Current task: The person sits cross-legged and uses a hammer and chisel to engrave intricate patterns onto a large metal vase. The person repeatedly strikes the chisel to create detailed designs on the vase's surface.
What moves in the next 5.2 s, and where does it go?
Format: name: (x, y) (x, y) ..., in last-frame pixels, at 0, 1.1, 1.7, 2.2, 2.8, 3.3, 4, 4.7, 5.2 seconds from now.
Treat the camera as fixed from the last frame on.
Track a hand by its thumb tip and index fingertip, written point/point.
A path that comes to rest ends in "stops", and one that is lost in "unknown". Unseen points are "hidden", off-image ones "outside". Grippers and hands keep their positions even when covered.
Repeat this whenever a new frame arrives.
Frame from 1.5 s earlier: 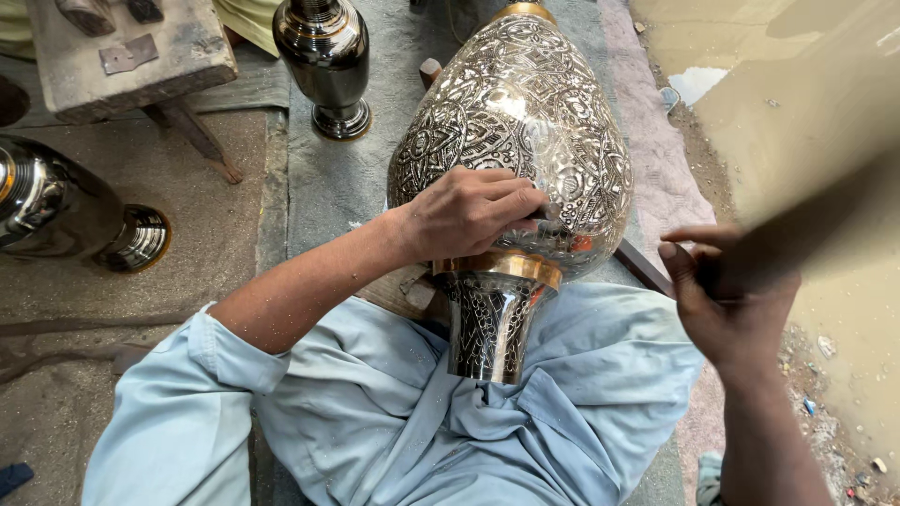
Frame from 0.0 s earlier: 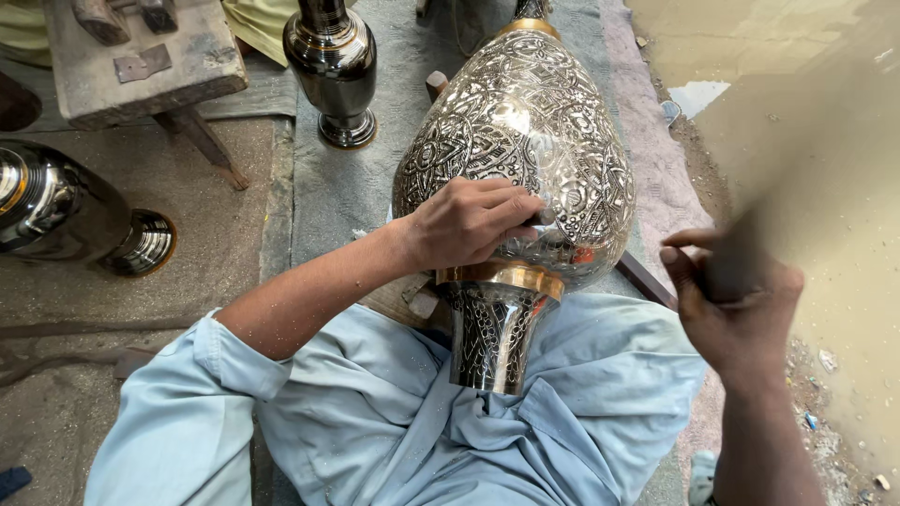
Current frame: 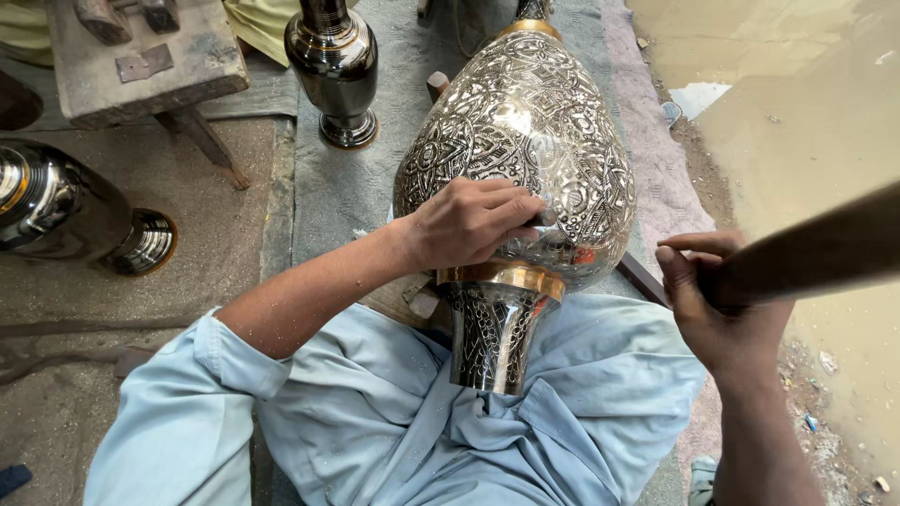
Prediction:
small metal chisel: (543, 216) (547, 229) (545, 236) (549, 241) (479, 195) (486, 185) stops
flat wooden mallet stick: (809, 254) (809, 328) (600, 222) (675, 255) (673, 248) (640, 220) (561, 46) (827, 31) (701, 51)
left hand: (536, 233)/(540, 206) (535, 242)/(546, 220) (535, 244)/(549, 223) (529, 244)/(541, 226) (508, 209)/(498, 198) (515, 201)/(502, 182) (516, 193)/(500, 193) stops
right hand: (674, 261)/(678, 249) (687, 297)/(698, 283) (664, 283)/(667, 264) (668, 303)/(673, 274) (663, 298)/(685, 297) (665, 238)/(681, 232) (635, 142)/(617, 114) (692, 123)/(715, 97) (680, 183)/(651, 147)

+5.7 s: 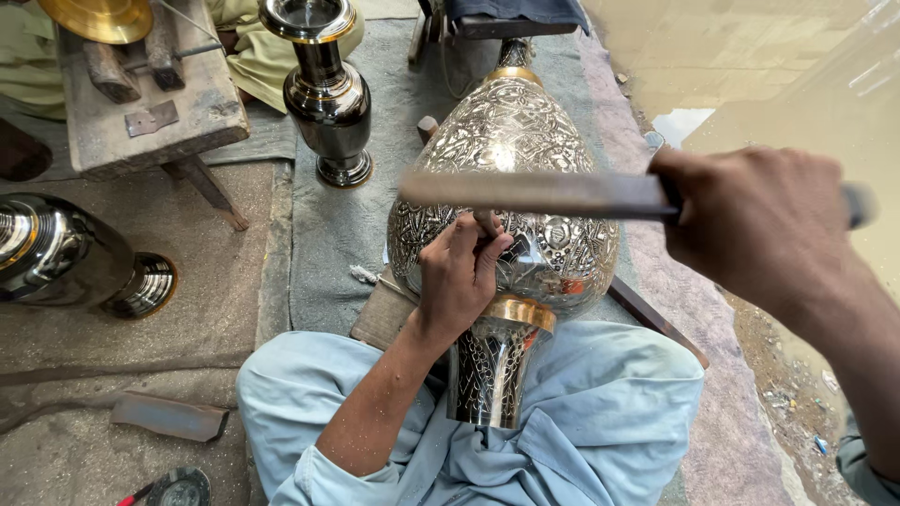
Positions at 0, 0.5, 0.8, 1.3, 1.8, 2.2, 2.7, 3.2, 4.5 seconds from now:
small metal chisel: (487, 222) (488, 222) (496, 229) (495, 224) (493, 229) (506, 227) (508, 228) (458, 225) (490, 225)
flat wooden mallet stick: (605, 195) (604, 106) (611, 213) (591, 197) (586, 204) (798, 163) (658, 215) (693, 341) (514, 199)
left hand: (507, 234)/(491, 221) (510, 235)/(493, 230) (514, 235)/(498, 228) (513, 235)/(501, 221) (510, 240)/(497, 226) (513, 244)/(499, 233) (514, 245)/(505, 221) (482, 226)/(472, 214) (515, 220)/(498, 212)
right hand: (666, 209)/(643, 191) (666, 218)/(639, 192) (657, 209)/(646, 200) (651, 207)/(629, 182) (658, 215)/(639, 187) (670, 221)/(669, 202) (690, 258)/(678, 238) (631, 358)/(635, 345) (620, 260)/(579, 211)

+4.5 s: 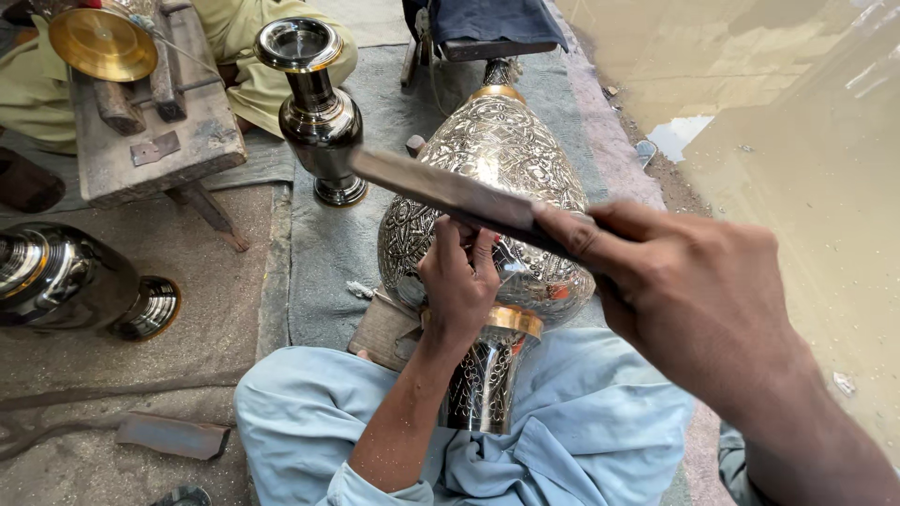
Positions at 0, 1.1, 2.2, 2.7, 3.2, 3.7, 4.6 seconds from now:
small metal chisel: (467, 232) (468, 214) (481, 214) (480, 212) (488, 212) (493, 219) (451, 201)
flat wooden mallet stick: (478, 204) (473, 143) (513, 195) (507, 186) (506, 120) (525, 195) (646, 204)
left hand: (490, 225)/(473, 219) (493, 220)/(479, 217) (497, 222)/(486, 212) (501, 227)/(490, 209) (505, 227)/(489, 216) (506, 231)/(496, 214) (482, 216)/(478, 203)
right hand: (582, 256)/(537, 211) (583, 219)/(571, 161) (596, 242)/(566, 199) (592, 247)/(572, 191) (607, 216)/(609, 144) (604, 252)/(581, 196) (666, 328)/(722, 286)

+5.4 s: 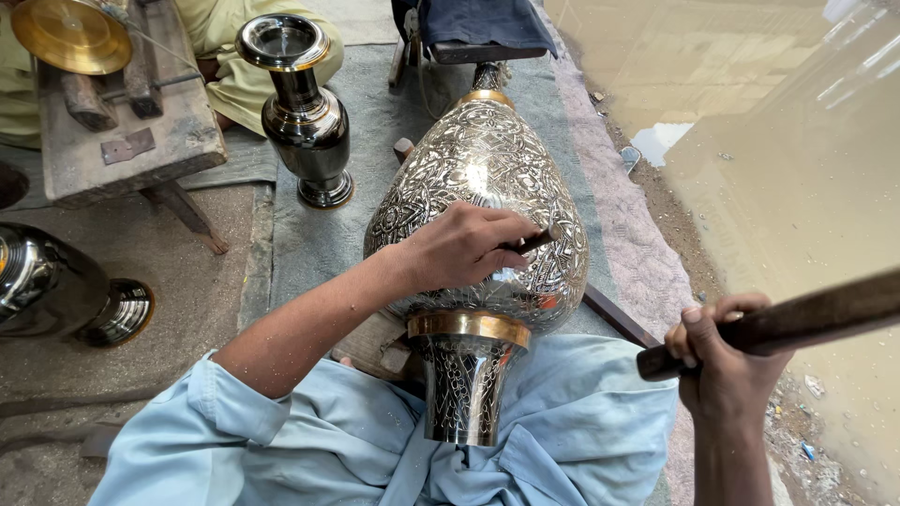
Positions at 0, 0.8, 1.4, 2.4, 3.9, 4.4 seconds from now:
small metal chisel: (536, 240) (539, 237) (540, 244) (545, 245) (517, 203) (529, 252)
flat wooden mallet stick: (780, 326) (630, 263) (760, 290) (631, 295) (683, 384) (697, 312)
left hand: (526, 262)/(531, 235) (527, 261)/(533, 236) (523, 267)/(539, 240) (523, 268)/(530, 243) (515, 240)/(513, 213) (527, 277)/(537, 247)
right hand: (692, 312)/(713, 323) (649, 312)/(660, 300) (646, 308)/(654, 297) (634, 338)/(652, 332) (615, 378)/(623, 375) (642, 359)/(645, 358)

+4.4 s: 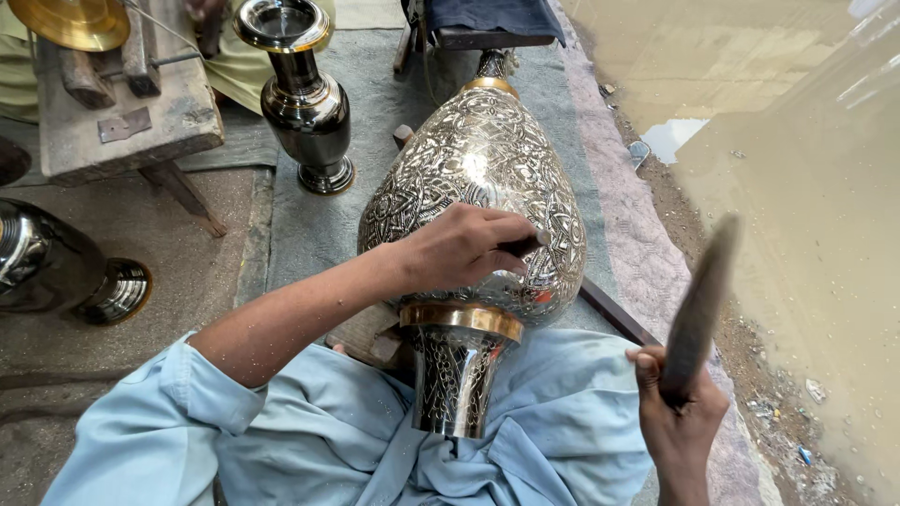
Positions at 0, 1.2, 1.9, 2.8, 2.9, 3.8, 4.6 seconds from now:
small metal chisel: (527, 245) (549, 256) (554, 264) (559, 273) (558, 273) (558, 284) (558, 288)
flat wooden mallet stick: (699, 312) (617, 296) (787, 335) (651, 288) (662, 325) (757, 338) (693, 331)
left hand: (524, 270)/(536, 240) (527, 278)/(544, 251) (531, 283)/(550, 261) (530, 292)/(543, 266) (531, 293)/(540, 270) (532, 297)/(551, 277) (530, 299)/(550, 279)
right hand: (639, 358)/(643, 357) (644, 341)/(645, 322) (642, 330)/(652, 323) (622, 343)/(632, 334) (614, 348)/(620, 340) (609, 356)/(618, 348) (611, 355)/(620, 349)

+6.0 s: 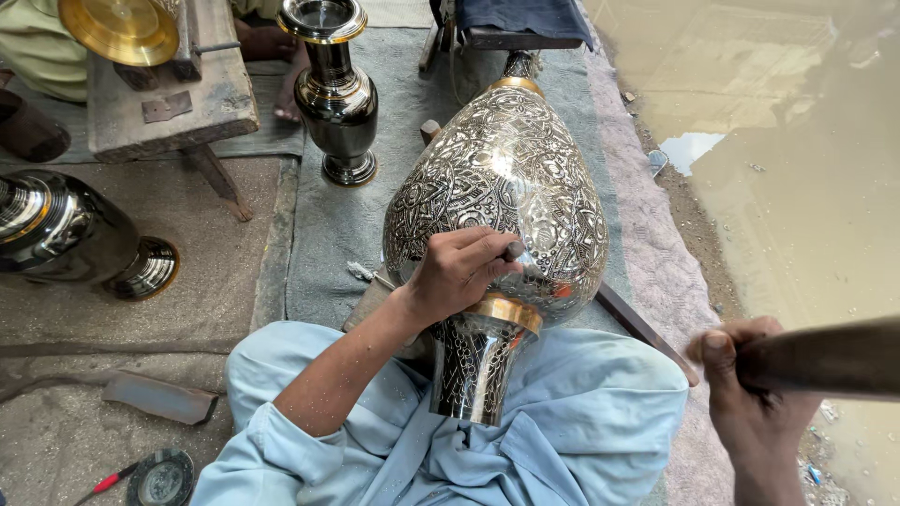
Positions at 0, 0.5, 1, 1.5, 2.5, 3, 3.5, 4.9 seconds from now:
flat wooden mallet stick: (823, 360) (627, 217) (535, 244) (616, 236) (587, 217) (581, 248) (650, 241) (553, 221)
left hand: (518, 263)/(516, 242) (514, 263)/(510, 248) (507, 262)/(507, 250) (520, 259)/(516, 234) (514, 258)/(508, 239) (505, 248)/(501, 235) (519, 259)/(510, 236) (517, 261)/(513, 237)
right hand: (710, 330)/(714, 346) (654, 286)/(655, 249) (673, 293)/(658, 281) (659, 295)/(657, 249) (639, 283)/(628, 247) (683, 298)/(668, 250) (687, 290)/(688, 249) (653, 277)/(635, 242)

